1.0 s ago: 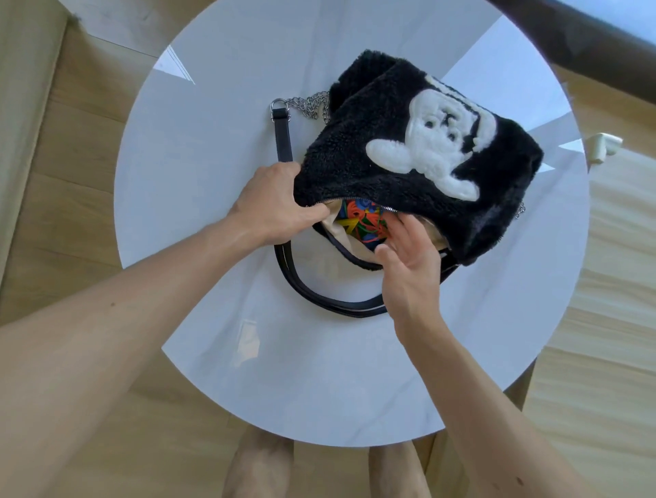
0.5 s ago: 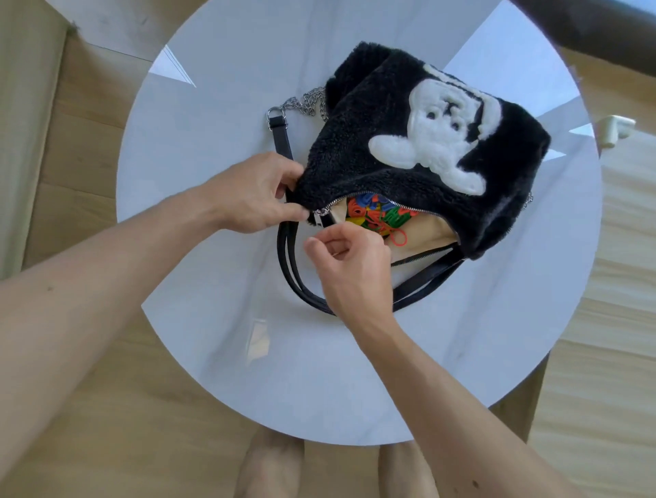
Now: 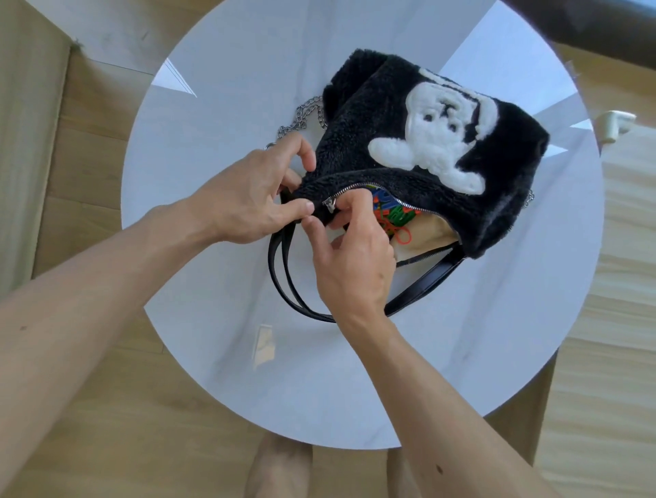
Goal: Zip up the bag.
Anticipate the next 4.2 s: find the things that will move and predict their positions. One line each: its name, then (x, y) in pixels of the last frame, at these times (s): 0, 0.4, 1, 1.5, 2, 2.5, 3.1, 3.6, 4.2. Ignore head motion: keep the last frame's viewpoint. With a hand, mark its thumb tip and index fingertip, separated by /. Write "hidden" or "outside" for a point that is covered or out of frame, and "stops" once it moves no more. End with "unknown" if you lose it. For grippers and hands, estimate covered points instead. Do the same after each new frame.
black furry bag with white bear: (418, 159) (420, 159) (426, 157) (416, 155) (429, 156) (426, 157) (440, 166) (439, 163) (444, 161)
left hand: (318, 204)/(311, 169) (311, 206)/(315, 193) (328, 220)/(321, 199) (294, 196)/(294, 183) (396, 249)/(416, 207) (411, 215)/(421, 206) (427, 221)/(434, 211) (439, 218)/(436, 215) (446, 216)/(438, 215)
right hand: (307, 210)/(331, 211) (328, 209)/(334, 208) (336, 203)/(350, 240) (420, 228)/(416, 263) (425, 248)/(430, 286) (464, 250)/(465, 239) (516, 240)/(519, 232) (439, 219)/(439, 229) (458, 239)/(452, 253)

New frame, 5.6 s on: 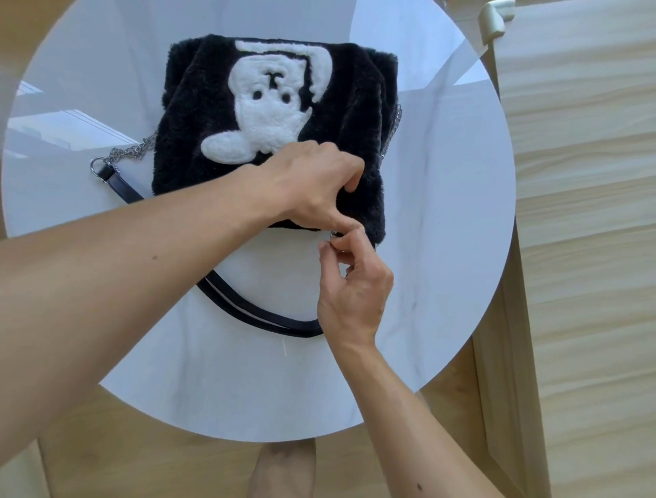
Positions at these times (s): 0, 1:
left hand: (365, 228)/(349, 188) (280, 220)/(284, 186)
right hand: (332, 246)/(333, 256) (345, 244)/(357, 225)

